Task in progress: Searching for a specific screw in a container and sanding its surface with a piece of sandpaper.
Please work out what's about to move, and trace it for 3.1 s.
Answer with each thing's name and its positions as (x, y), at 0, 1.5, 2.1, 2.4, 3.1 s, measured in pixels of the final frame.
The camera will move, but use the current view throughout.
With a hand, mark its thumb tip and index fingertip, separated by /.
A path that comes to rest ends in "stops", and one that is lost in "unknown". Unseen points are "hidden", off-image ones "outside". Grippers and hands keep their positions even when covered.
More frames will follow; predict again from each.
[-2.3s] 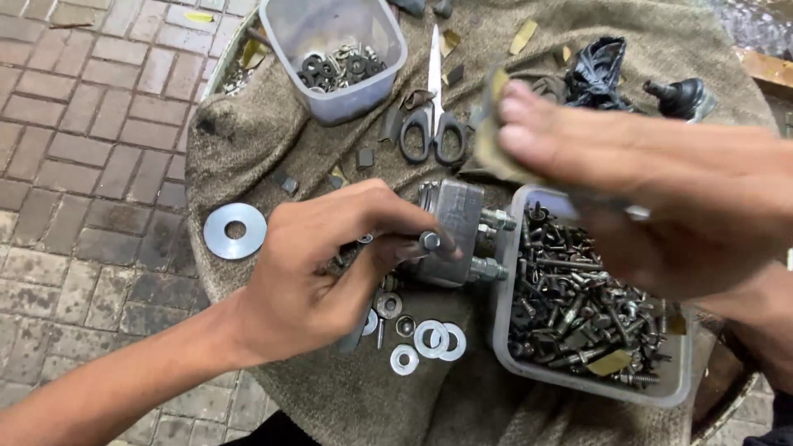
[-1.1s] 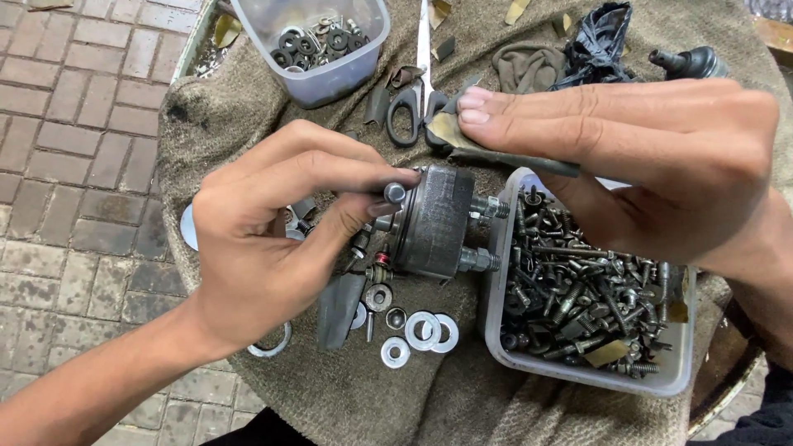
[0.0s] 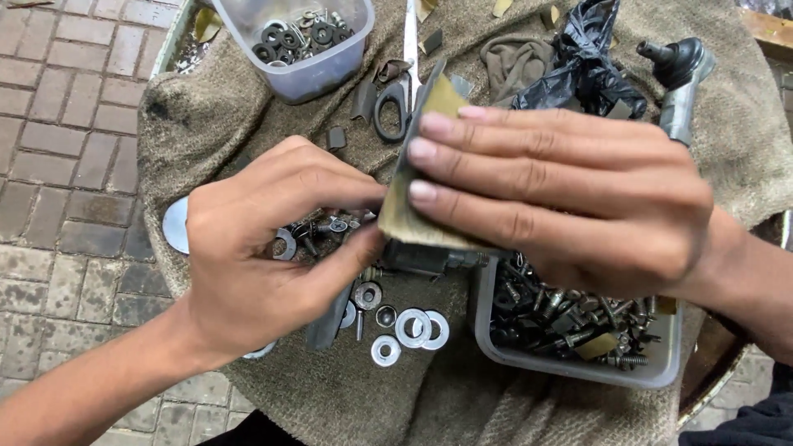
folded gray sandpaper with yellow backing: (424, 180) (430, 192) (466, 190) (459, 225) (453, 197)
dark metal screw with shiny head: hidden hidden (382, 178) (386, 187) (367, 217)
left hand: (391, 219)/(387, 194) (408, 211)/(393, 198) (381, 191)/(366, 188) (381, 206)/(374, 195) (366, 229)/(366, 215)
right hand: (505, 239)/(418, 198) (496, 230)/(420, 210) (506, 187)/(466, 206) (501, 225)/(478, 226) (472, 192)/(497, 140)

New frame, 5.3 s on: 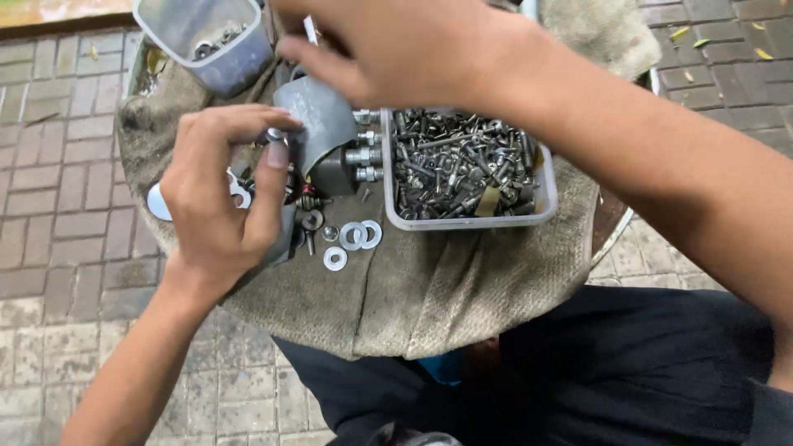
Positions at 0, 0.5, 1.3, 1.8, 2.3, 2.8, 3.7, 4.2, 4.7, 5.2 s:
folded gray sandpaper with yellow backing: (316, 120) (316, 120) (305, 96) (298, 88) (294, 89) (294, 89) (322, 55) (329, 122) (328, 130) (319, 113)
dark metal screw with shiny head: (274, 135) (275, 53) outside outside outside (331, 18) (372, 30) (323, 62) (326, 57) (315, 23)
left hand: (273, 143)/(278, 132) outside outside outside outside (337, 42)/(321, 10) (309, 64)/(305, 19) (318, 130)/(292, 142) (334, 121)/(278, 135) (320, 118)/(309, 67)
right hand: (286, 57)/(304, 41) (279, 43)/(263, 20) (315, 141)/(320, 134) (317, 92)/(312, 86) (330, 67)/(322, 51) (336, 61)/outside (365, 32)/(379, 2) (321, 62)/(322, 45) (325, 64)/(315, 50) (309, 23)/(301, 8)

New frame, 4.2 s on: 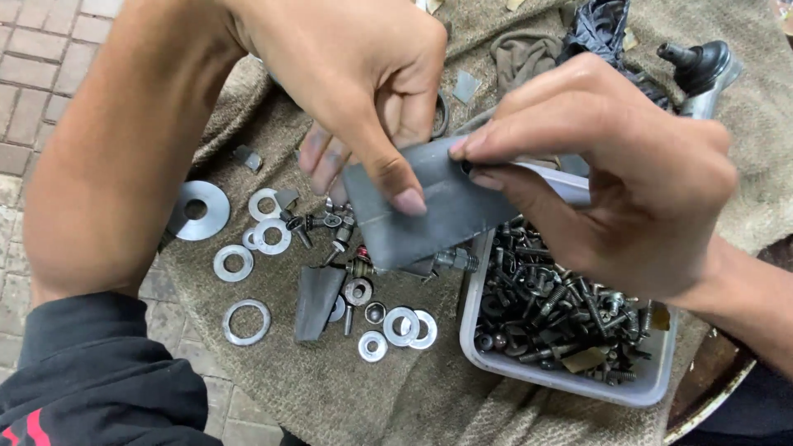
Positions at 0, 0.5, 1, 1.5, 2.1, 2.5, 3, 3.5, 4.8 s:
folded gray sandpaper with yellow backing: (428, 202) (423, 214) (428, 207) (407, 214) stops
dark metal screw with shiny head: (471, 166) (474, 155) (502, 140) (441, 204) hidden hidden hidden hidden hidden
left hand: (413, 214)/(371, 210) (435, 206)/(357, 199) (428, 217)/(432, 136) (410, 193)/(355, 146) (394, 210)/(371, 181) (403, 207)/(377, 161) (405, 214)/(375, 174) (405, 220)/(375, 185) (402, 216)/(378, 191)
right hand: (467, 162)/(480, 145) (469, 161)/(464, 141) (492, 138)/(489, 110) (431, 216)/(431, 188) (427, 244)/(423, 231) (420, 266)/(415, 243) (430, 229)/(424, 214) (443, 212)/(438, 202) (428, 232)/(404, 218)

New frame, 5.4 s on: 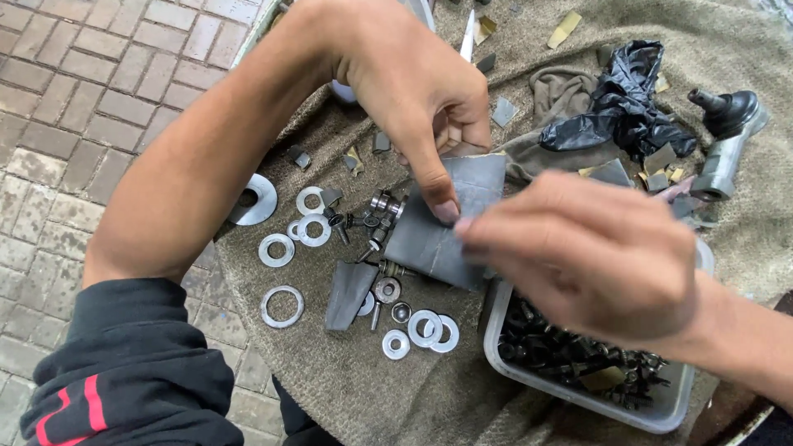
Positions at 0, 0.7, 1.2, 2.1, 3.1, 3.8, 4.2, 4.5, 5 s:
left hand: (443, 223)/(433, 208) (441, 224)/(417, 188) (445, 228)/(420, 182) (445, 225)/(424, 196) (445, 224)/(422, 191) (444, 227)/(415, 186) (442, 224)/(421, 192) (438, 219)/(419, 185) (443, 225)/(422, 193)
right hand: (479, 245)/(472, 240) (476, 239)/(483, 210) (472, 215)/(481, 206) (484, 212)/(487, 201) (464, 248)/(467, 235) (473, 221)/(473, 205) (475, 225)/(472, 214) (470, 231)/(463, 222) (473, 225)/(472, 214)

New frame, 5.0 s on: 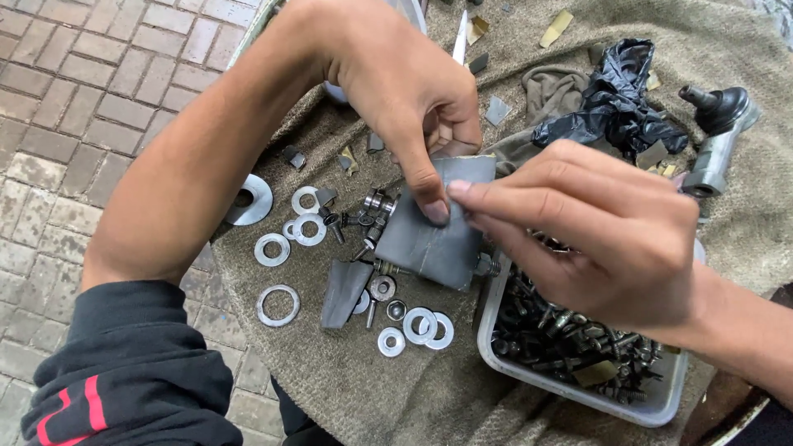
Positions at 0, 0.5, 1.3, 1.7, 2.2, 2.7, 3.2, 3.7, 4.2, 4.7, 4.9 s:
folded gray sandpaper with yellow backing: (436, 222) (435, 221) (441, 226) (472, 283) (472, 283) (464, 279) (638, 236) (667, 187) (699, 236) (697, 222) (633, 202)
dark metal screw with shiny head: hidden hidden (546, 181) (594, 168) (563, 185) (519, 105) (563, 185) (561, 165) (541, 149) (546, 161) hidden
left hand: (435, 222)/(415, 192) (432, 220)/(419, 198) (443, 233)/(452, 156) (621, 235)/(623, 174) (553, 198)/(564, 139) (535, 142)/(545, 47) (565, 226)/(561, 158) (552, 196)/(534, 140) (536, 173)/(533, 130) (544, 193)/(537, 153) (532, 203)/(540, 172)
right hand: (463, 222)/(462, 210) (458, 239)/(457, 232) (546, 192)/(592, 162) (580, 180)/(626, 159) (608, 144)/(601, 140) (472, 304)/(443, 261) (600, 178)/(701, 81) (598, 208)/(581, 142) (616, 213)/(584, 168) (678, 212)/(614, 183) (589, 202)/(579, 184)

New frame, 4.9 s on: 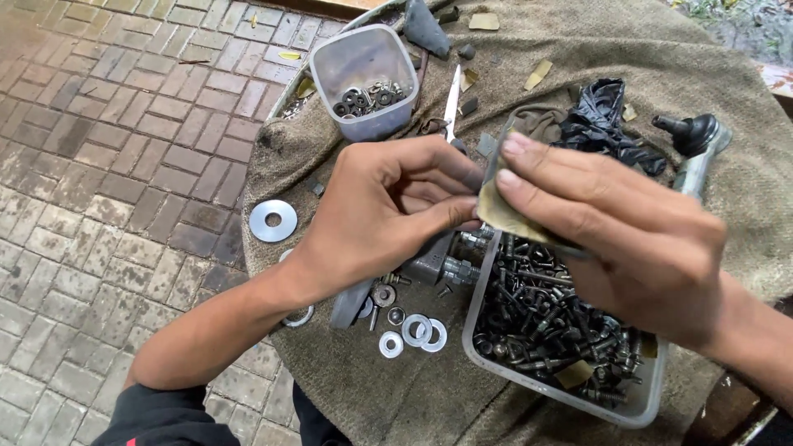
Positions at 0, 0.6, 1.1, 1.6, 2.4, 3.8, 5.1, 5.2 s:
folded gray sandpaper with yellow backing: (514, 192) (501, 201) (505, 203) (518, 205) (519, 214) (524, 233) (529, 224) (534, 216)
left hand: (482, 208)/(485, 183) (466, 206)/(486, 183) (475, 211)/(488, 191) (483, 217)/(492, 200) (480, 212)/(481, 201) (478, 221)/(498, 207) (490, 228)/(492, 214) (490, 226)/(493, 211)
right hand: (527, 206)/(508, 190) (505, 237)/(503, 208) (510, 228)/(502, 210) (532, 231)/(516, 213) (515, 248)/(506, 227) (502, 272)/(496, 268) (508, 268)/(499, 263) (527, 247)/(510, 224)

